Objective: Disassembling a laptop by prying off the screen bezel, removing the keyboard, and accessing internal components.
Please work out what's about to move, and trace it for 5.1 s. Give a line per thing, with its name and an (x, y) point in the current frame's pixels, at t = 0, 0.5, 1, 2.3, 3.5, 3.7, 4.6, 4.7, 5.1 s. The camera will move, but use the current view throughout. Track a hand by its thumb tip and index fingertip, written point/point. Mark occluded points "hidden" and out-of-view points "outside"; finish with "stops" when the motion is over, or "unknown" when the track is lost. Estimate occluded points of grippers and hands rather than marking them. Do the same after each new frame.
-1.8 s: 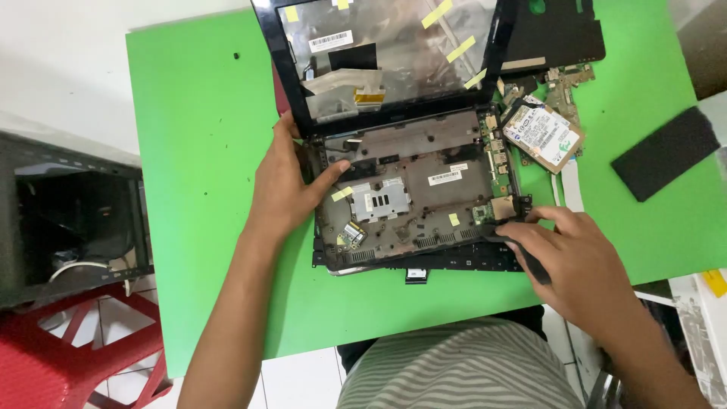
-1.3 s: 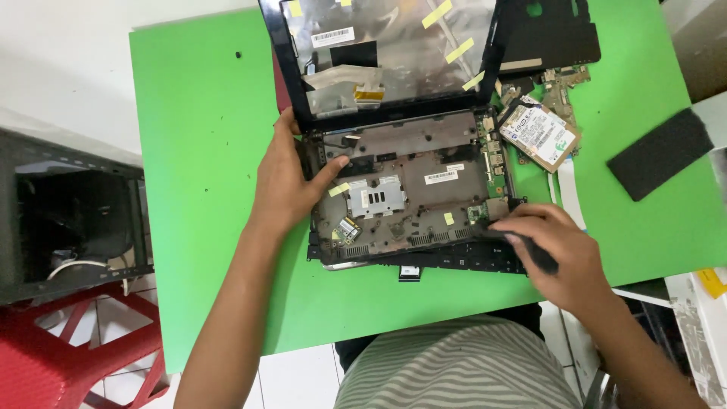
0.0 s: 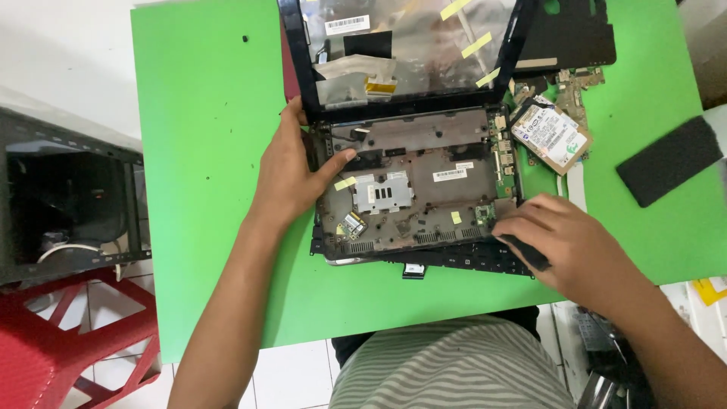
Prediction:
dark gray cloth: (525, 251) (518, 251) (512, 265) (479, 211) (491, 249) (474, 246) (486, 241) (495, 249) (497, 247)
right hand: (507, 249)/(496, 233) (491, 247)/(485, 238) (480, 254)/(470, 243) (454, 206)/(447, 201) (463, 226)/(456, 222) (453, 225)/(450, 224) (470, 225)/(464, 217) (471, 231)/(467, 222) (467, 231)/(466, 227)

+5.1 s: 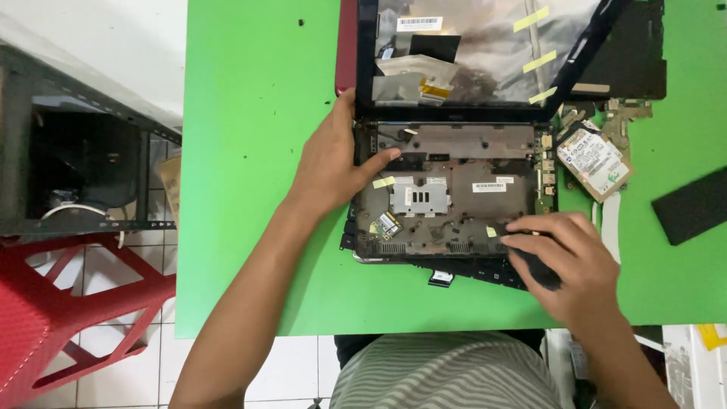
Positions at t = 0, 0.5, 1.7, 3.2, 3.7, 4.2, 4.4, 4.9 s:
open black laptop chassis: (452, 135) (455, 134) (457, 130) (468, 135) (466, 134) (469, 136) (466, 135) (480, 132)
dark gray cloth: (536, 267) (554, 199) (539, 186) (513, 194) (560, 174) (519, 194) (522, 187) (503, 186)
left hand: (400, 152)/(361, 93) (398, 152)/(360, 92) (402, 149)/(361, 93) (407, 151)/(366, 93) (409, 150)/(367, 90) (407, 144)/(362, 78) (399, 144)/(359, 76) (439, 169)/(447, 129)
right hand: (505, 247)/(507, 243) (529, 209)/(529, 180) (534, 196)/(530, 174) (510, 205)/(501, 189) (555, 179)/(558, 159) (516, 197)/(512, 186) (520, 187)/(516, 177) (502, 185)/(502, 176)

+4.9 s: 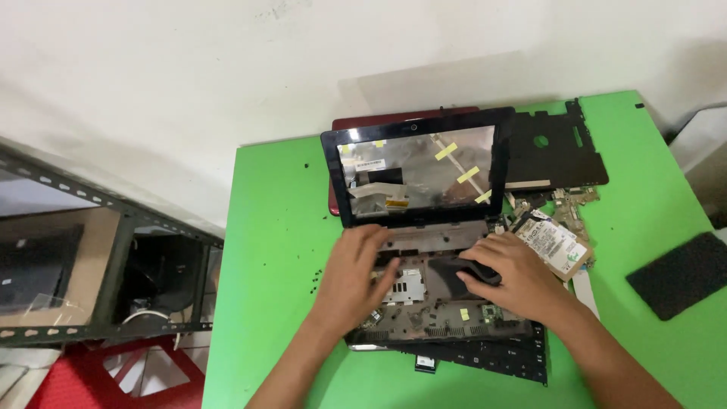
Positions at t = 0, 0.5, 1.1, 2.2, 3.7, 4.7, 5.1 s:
dark gray cloth: (463, 273) (470, 268) (505, 281) (515, 246) (472, 274) (512, 216) (453, 274)
left hand: (399, 264)/(397, 234) (426, 262)/(425, 243) (422, 265)/(424, 242) (419, 262)/(422, 241) (420, 259)/(423, 243) (423, 256)/(422, 243) (423, 282)/(436, 247)
right hand: (461, 272)/(462, 264) (472, 275)/(464, 258) (498, 296)/(486, 280) (510, 250)/(496, 237) (481, 279)/(472, 272) (492, 222)/(481, 219) (455, 278)/(441, 262)

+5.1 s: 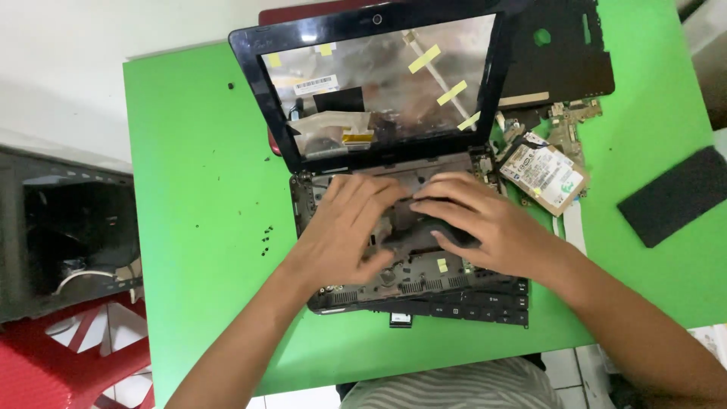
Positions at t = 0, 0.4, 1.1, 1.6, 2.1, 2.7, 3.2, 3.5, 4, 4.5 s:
dark gray cloth: (429, 225) (389, 184) (398, 158) (399, 156) (396, 159) (395, 158) stops
left hand: (394, 241)/(409, 196) (382, 201)/(383, 165) (376, 192)/(398, 172) (378, 190)/(392, 166) (378, 190)/(390, 163) (379, 191)/(389, 160) (380, 192)/(387, 163) (380, 193)/(386, 162) (379, 191)/(385, 162) (379, 193)/(380, 166)
right hand: (432, 229)/(415, 212) (495, 183)/(485, 167) (491, 189)/(473, 209) (479, 190)/(480, 217) (480, 196)/(483, 228) (463, 250)/(472, 252) (459, 242)/(462, 252) (458, 240)/(465, 252) (465, 246)/(463, 255) (462, 250)/(444, 239)

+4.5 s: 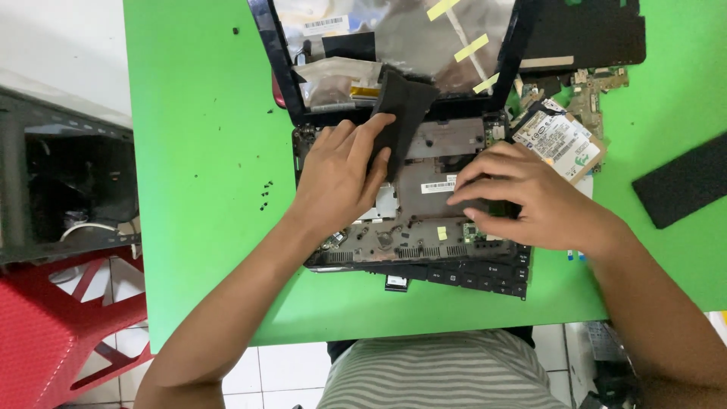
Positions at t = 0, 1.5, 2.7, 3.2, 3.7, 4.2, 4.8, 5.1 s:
open black laptop chassis: (400, 130) (395, 138) (400, 144) (419, 163) (416, 194) (402, 183) (408, 184) (399, 187)
dark gray cloth: (400, 111) (445, 193) (504, 199) (581, 176) (589, 151) (514, 157) (564, 158) (577, 191)
left hand: (385, 150)/(388, 121) (407, 205)/(431, 193) (405, 308)/(398, 209) (357, 260)/(380, 249) (345, 291)/(378, 307) (365, 348)/(375, 300) (278, 285)/(337, 245) (300, 274)/(315, 249)
right hand: (466, 216)/(449, 204) (428, 213)/(429, 167) (510, 196)/(485, 198) (570, 162)/(555, 177) (582, 173)/(561, 148) (509, 171)/(488, 163) (560, 164)/(530, 146) (649, 175)/(531, 176)

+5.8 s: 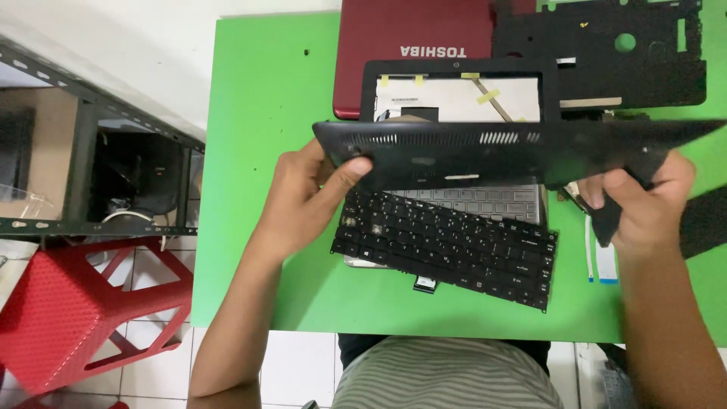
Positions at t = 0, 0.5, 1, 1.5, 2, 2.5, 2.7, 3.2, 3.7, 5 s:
open black laptop chassis: (471, 142) (461, 123) (459, 116) (463, 157) (455, 189) (454, 208) (466, 181) (465, 80) (510, 64) (526, 81)
dark gray cloth: (611, 210) (578, 193) (574, 183) (593, 225) (590, 225) (591, 234) (601, 229) (660, 190) (657, 184) (675, 144)
left hand: (364, 164)/(366, 157) (359, 131)/(354, 152) (358, 122)/(351, 146) (365, 199)/(364, 186) (366, 245)/(373, 231) (345, 121)/(332, 99) (369, 106)/(372, 99) outside/(301, 22) outside/(355, 36) (410, 162)/(424, 159)
right hand: (606, 173)/(596, 187) (566, 153)/(571, 160) (559, 143)/(571, 169) (567, 196)/(572, 210) (567, 232)/(554, 219) (561, 240)/(555, 229) (575, 242)/(571, 218) (720, 131)/(650, 178) outside/(649, 182) (664, 120)/(664, 127)

